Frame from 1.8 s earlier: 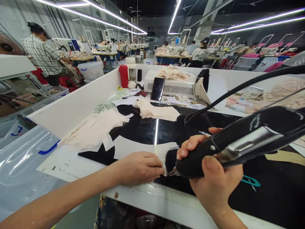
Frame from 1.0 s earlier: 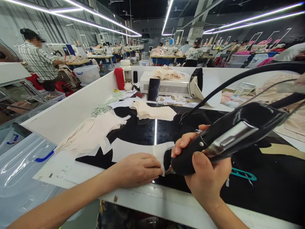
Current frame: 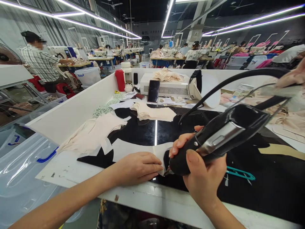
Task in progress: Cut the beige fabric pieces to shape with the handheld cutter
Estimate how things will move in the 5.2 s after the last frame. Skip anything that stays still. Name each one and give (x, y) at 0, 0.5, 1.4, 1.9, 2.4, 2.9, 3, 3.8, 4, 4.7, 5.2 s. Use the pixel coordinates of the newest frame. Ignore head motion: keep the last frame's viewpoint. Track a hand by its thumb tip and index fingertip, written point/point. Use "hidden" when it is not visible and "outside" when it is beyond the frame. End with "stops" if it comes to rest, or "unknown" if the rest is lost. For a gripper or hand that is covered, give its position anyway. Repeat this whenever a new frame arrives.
black handheld electric cutter: (220, 138) (222, 138) (231, 122) (226, 122) (232, 121) (225, 124) (225, 124) (226, 122) (227, 122) (231, 125) (229, 126)
beige fabric piece: (143, 149) (143, 150) (129, 153) (128, 152) stops
left hand: (159, 174)/(164, 171) (158, 176)/(162, 174) (166, 174)/(169, 170) (170, 171)/(174, 164) (170, 170)/(174, 163) (170, 169)/(173, 161) (169, 169)/(173, 161) (169, 168)/(173, 160) (169, 168)/(173, 160) (169, 168)/(173, 160) (165, 167)/(170, 162)
right hand: (183, 146)/(196, 131) (188, 146)/(198, 131) (200, 125)/(212, 123) (195, 127)/(211, 125) (197, 125)/(212, 125) (194, 126)/(211, 122) (194, 126)/(209, 123) (195, 125)/(209, 126) (196, 126)/(211, 121) (197, 129)/(213, 123) (193, 130)/(209, 127)

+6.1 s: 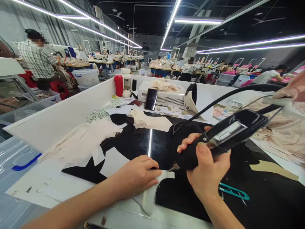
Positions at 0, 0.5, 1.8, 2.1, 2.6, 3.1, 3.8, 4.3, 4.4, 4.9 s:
black handheld electric cutter: (222, 138) (221, 138) (234, 145) (232, 146) (232, 150) (240, 158) (239, 162) (239, 160) (242, 155) (214, 143)
beige fabric piece: (122, 162) (121, 162) (122, 161) (122, 161) (126, 161) (129, 160) (132, 162) stops
left hand: (158, 180)/(162, 174) (159, 182)/(162, 175) (158, 180)/(162, 175) (158, 180)/(162, 175) (150, 175)/(163, 174) (144, 176)/(156, 176) (156, 192)/(157, 178) (163, 209)/(163, 180) stops
right hand: (196, 138)/(206, 131) (193, 138)/(206, 131) (200, 145)/(213, 137) (200, 146)/(212, 136) (199, 148)/(213, 140) (198, 155)/(218, 146) (196, 159)/(218, 150) (197, 158)/(216, 149) (202, 152)/(218, 144) (187, 144)/(197, 142)

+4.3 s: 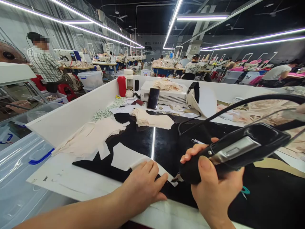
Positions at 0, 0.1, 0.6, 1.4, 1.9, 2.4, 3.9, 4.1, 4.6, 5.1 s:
black handheld electric cutter: (234, 151) (237, 147) (212, 136) (195, 131) (197, 134) (197, 135) (226, 148) (224, 147) (222, 148) (222, 148)
beige fabric piece: (136, 159) (136, 159) (136, 159) (135, 158) (136, 157) (136, 157) (151, 165) (152, 165) (149, 169) (145, 163)
left hand: (165, 202)/(165, 175) (165, 202)/(165, 175) (163, 202)/(165, 174) (161, 200)/(164, 176) (155, 184)/(161, 171) (154, 193)/(159, 176) (141, 171)/(145, 169) (140, 169)/(145, 169) (141, 169)/(141, 174) (160, 186)/(165, 187)
right hand: (195, 150)/(214, 142) (199, 145)/(216, 138) (186, 138)/(196, 136) (175, 132)/(187, 127) (173, 135)/(185, 135) (173, 135)/(185, 136) (198, 151)/(204, 137) (195, 149)/(204, 136) (192, 151)/(202, 139) (191, 151)/(202, 140)

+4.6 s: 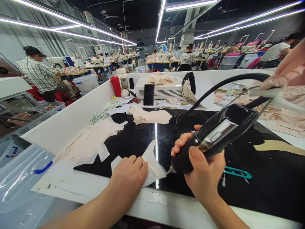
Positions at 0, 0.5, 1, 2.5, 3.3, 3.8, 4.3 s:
black handheld electric cutter: (214, 137) (215, 137) (216, 138) (205, 125) (211, 135) (215, 136) (215, 136)
beige fabric piece: (150, 165) (146, 160) (148, 157) (150, 156) (155, 166) stops
left hand: (142, 167)/(143, 171) (162, 181)/(167, 181) (159, 180)/(164, 176) (160, 182)/(167, 178) (167, 193)/(166, 183) (163, 187)/(163, 177) (162, 190)/(165, 177)
right hand: (186, 143)/(196, 130) (185, 143)/(195, 131) (187, 145)/(196, 129) (179, 132)/(192, 121) (183, 142)/(195, 129) stops

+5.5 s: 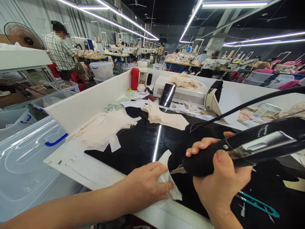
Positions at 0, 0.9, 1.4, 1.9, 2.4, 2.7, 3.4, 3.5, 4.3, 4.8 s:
black handheld electric cutter: (245, 146) (267, 156) (264, 156) (251, 155) (255, 156) (253, 155) (244, 146) (242, 142) (229, 133) (232, 134)
beige fabric piece: (167, 175) (151, 193) (151, 195) (153, 198) (152, 198) (152, 198) (152, 199) (152, 198) (152, 198) (149, 195)
left hand: (170, 196)/(171, 185) (165, 174)/(167, 173) (164, 190)/(167, 178) (166, 193)/(167, 181) (164, 194)/(166, 180) (165, 193)/(166, 181) (165, 195)/(168, 181) (165, 195)/(168, 181) (166, 196)/(169, 181) (161, 189)/(167, 177)
right hand: (209, 144)/(226, 135) (211, 153)/(223, 141) (211, 153)/(224, 141) (210, 152)/(227, 142) (211, 152)/(227, 142) (211, 152)/(227, 142) (205, 144)/(222, 136) (204, 142)/(221, 134) (198, 134)/(212, 128) (196, 134)/(208, 133)

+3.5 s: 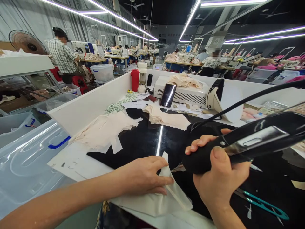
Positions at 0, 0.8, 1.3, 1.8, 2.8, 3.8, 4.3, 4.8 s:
black handheld electric cutter: (245, 142) (231, 133) (235, 134) (296, 132) hidden hidden hidden hidden
beige fabric piece: (155, 200) (155, 200) (152, 197) (155, 196) (149, 199) (155, 205) (154, 209) (154, 211)
teal thread snips: (262, 204) (262, 204) (262, 204) (262, 204) hidden (199, 205) (198, 209) (193, 209)
left hand: (169, 196)/(171, 182) (169, 198)/(172, 182) (164, 190)/(170, 178) (174, 182)/(171, 180) (175, 191)/(171, 186) (188, 209)/(178, 197) (184, 214)/(177, 204) (182, 214)/(176, 207)
right hand: (207, 142)/(224, 134) (200, 135)/(214, 128) (198, 135)/(211, 133) (212, 145)/(217, 136) unknown

